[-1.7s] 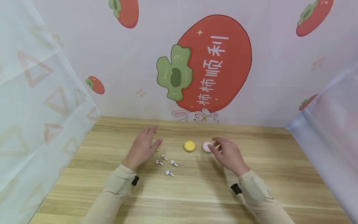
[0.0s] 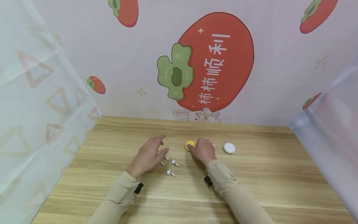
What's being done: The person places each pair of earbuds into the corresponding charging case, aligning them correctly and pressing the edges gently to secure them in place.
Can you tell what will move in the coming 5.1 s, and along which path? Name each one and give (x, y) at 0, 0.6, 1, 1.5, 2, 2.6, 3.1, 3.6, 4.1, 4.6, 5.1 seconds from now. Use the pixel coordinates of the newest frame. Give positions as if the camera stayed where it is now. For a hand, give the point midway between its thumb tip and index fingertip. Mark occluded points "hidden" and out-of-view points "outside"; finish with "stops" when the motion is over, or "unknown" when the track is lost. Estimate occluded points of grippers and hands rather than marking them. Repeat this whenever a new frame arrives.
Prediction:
round yellow charging case: (190, 146) (189, 146) (187, 147) (193, 143) (198, 140) (199, 141) (197, 142) (194, 144) stops
left hand: (167, 143) (169, 141) (170, 140) (175, 136) (182, 135) (186, 137) (189, 140) (191, 141) stops
right hand: (192, 150) (189, 146) (188, 148) (194, 145) (199, 142) (200, 142) (198, 144) (196, 146) stops

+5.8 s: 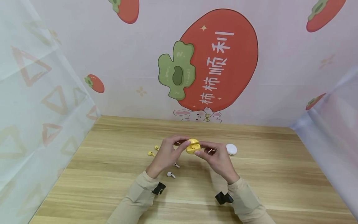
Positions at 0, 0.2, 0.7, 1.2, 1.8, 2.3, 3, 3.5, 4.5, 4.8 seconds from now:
round yellow charging case: (194, 147) (193, 147) (193, 147) (194, 146) (198, 143) stops
yellow earbud: (151, 154) (151, 154) (151, 154) (151, 154) (151, 154) (151, 154) (151, 154) (153, 153) (154, 151) (156, 148)
left hand: (191, 142) (190, 142) (190, 141) (185, 138) (172, 132) (158, 136) (150, 149) (150, 154) (151, 153) (154, 150)
right hand: (195, 150) (195, 150) (195, 150) (196, 149) (201, 146) stops

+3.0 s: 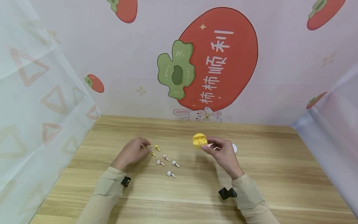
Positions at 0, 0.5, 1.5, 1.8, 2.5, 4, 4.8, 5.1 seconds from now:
yellow earbud: (153, 154) (152, 153) (153, 151) (155, 148) (167, 142) (180, 141) (186, 142) (186, 142)
left hand: (150, 148) (150, 153) (151, 152) (153, 150) (167, 144) (181, 142) (186, 144) (187, 144)

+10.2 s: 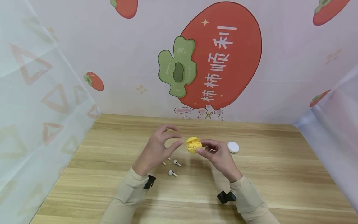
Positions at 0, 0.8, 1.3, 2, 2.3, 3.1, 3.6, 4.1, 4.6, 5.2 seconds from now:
yellow earbud: (158, 147) (158, 147) (158, 147) (159, 146) (159, 147) (159, 146) (162, 142) (169, 140) (178, 138) (181, 137)
left hand: (182, 142) (165, 136) (159, 140) (158, 147) (158, 147) (158, 148) (161, 145) (168, 142) (177, 139) (182, 139)

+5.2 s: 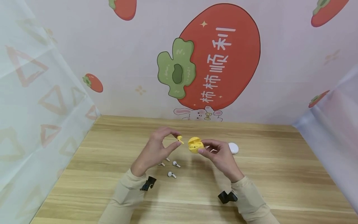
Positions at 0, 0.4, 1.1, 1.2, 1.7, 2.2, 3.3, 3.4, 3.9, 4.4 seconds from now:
yellow earbud: (180, 139) (187, 142) (189, 143) (190, 143) (191, 144) (192, 145) stops
left hand: (181, 141) (188, 144) (190, 145) (191, 145) (191, 147) stops

